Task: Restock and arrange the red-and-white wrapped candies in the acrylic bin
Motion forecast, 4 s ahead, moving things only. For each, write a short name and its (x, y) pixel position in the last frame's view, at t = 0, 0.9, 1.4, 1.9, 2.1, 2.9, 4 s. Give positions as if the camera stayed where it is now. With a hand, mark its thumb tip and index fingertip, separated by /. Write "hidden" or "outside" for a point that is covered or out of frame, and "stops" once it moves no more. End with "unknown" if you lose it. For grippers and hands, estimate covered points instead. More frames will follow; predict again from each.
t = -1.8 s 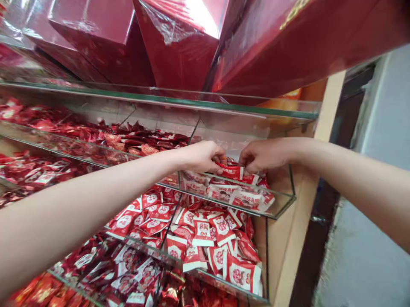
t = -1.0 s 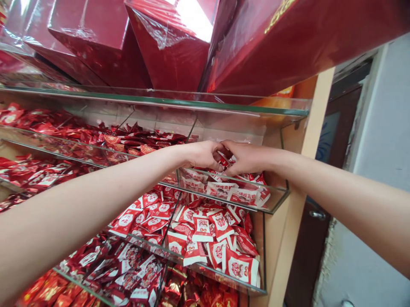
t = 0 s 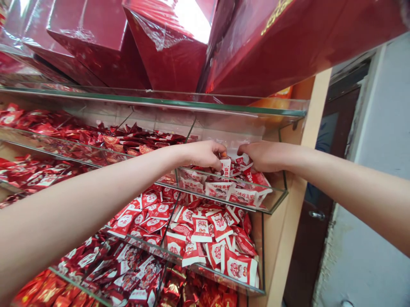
red-and-white wrapped candy: hidden hidden (242, 166) (234, 154) (233, 151) (201, 165) (207, 169)
left hand: (219, 171)/(222, 168) (216, 176)/(222, 177) (221, 177)/(224, 179) (234, 161)/(224, 159) (231, 159)/(229, 155) (192, 160)/(200, 163) (205, 171)/(206, 174)
right hand: (254, 168)/(239, 160) (262, 170)/(258, 175) (252, 158)/(251, 161) (236, 160)/(234, 157) (232, 156)/(233, 151) (222, 166)/(218, 167) (230, 160)/(228, 164)

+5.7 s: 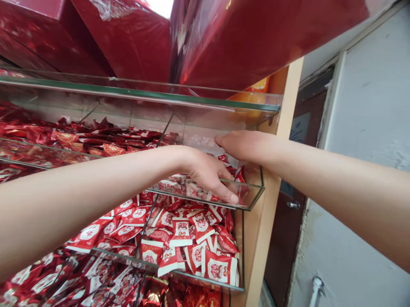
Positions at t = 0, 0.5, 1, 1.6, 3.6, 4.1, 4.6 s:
left hand: (238, 204)/(231, 201) (236, 180)/(228, 184) (236, 185)/(226, 191) (228, 186)/(227, 192) (214, 193)/(225, 190) (212, 186)/(222, 186) (212, 188)/(223, 186)

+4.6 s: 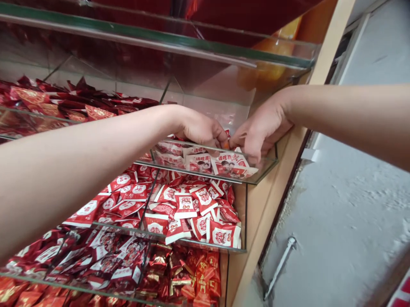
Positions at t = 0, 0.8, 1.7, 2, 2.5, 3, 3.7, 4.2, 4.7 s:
red-and-white wrapped candy: (231, 163) (230, 157) (228, 158) (235, 165) (240, 165) (237, 168) (239, 172) stops
red-and-white wrapped candy: hidden hidden (255, 144) (250, 146) (244, 134) (245, 140) hidden hidden hidden
left hand: (218, 161)/(228, 160) (223, 164)/(230, 157) (222, 167)/(229, 164) (226, 165)/(233, 165) (224, 165)/(237, 165) (223, 164)/(225, 162) (219, 157)/(226, 158) (218, 146)/(222, 146) (224, 151)/(223, 150)
right hand: (252, 169)/(237, 176) (237, 165)/(232, 156) (258, 136)/(246, 141) (255, 138)/(245, 144) (242, 121)/(229, 115) (234, 131)/(230, 126) (232, 151)/(225, 149) (237, 153)/(225, 160) (236, 156)/(232, 155)

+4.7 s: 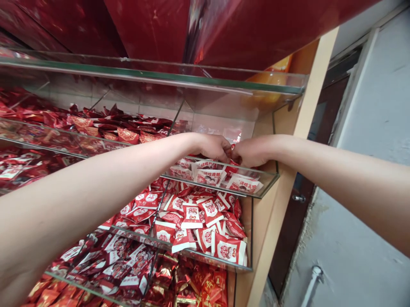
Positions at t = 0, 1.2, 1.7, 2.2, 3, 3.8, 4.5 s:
red-and-white wrapped candy: hidden hidden hidden hidden hidden (211, 130) (227, 132)
left hand: (229, 165)/(229, 164) (221, 161)/(225, 151) (204, 165)/(202, 165) (207, 165)/(207, 166) (205, 159)/(203, 161) unknown
right hand: (242, 169)/(239, 168) (238, 163)/(235, 166) (225, 176)/(223, 174) (224, 181)/(220, 174) (230, 154)/(228, 152) (214, 137)/(214, 124) (233, 139)/(229, 135)

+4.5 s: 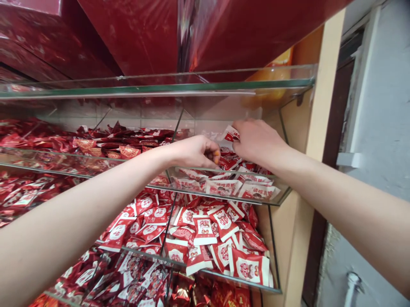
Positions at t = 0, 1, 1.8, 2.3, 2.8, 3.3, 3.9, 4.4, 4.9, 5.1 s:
red-and-white wrapped candy: hidden (214, 148) (228, 146) (228, 145) (224, 148) hidden hidden hidden hidden hidden
red-and-white wrapped candy: hidden hidden hidden hidden hidden (223, 155) (218, 166) (218, 168) (201, 165) hidden
left hand: (219, 168)/(216, 164) (224, 156)/(218, 151) (221, 154)/(224, 134) (223, 155)/(227, 135) (219, 156)/(226, 137) (204, 170)/(205, 167) (200, 167)/(208, 164) (192, 169)/(206, 168) (198, 158)/(203, 156) (195, 159)/(201, 148)

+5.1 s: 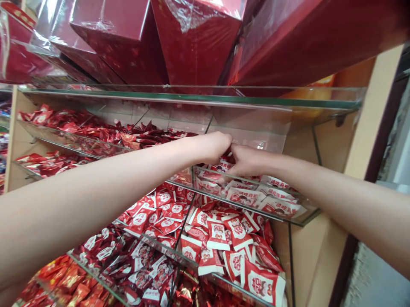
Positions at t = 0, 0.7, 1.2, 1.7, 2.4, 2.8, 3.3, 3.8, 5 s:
left hand: (219, 163)/(225, 152) (215, 170)/(217, 180) (216, 165)/(223, 170) (210, 184)/(231, 183) (213, 171)/(218, 178) (227, 179)/(222, 189) (227, 189)/(229, 198) unknown
right hand: (220, 180)/(215, 153) (226, 165)/(224, 160) (222, 183)/(212, 169) (231, 161)/(224, 150) (234, 168)/(231, 158) (232, 171)/(231, 162) unknown

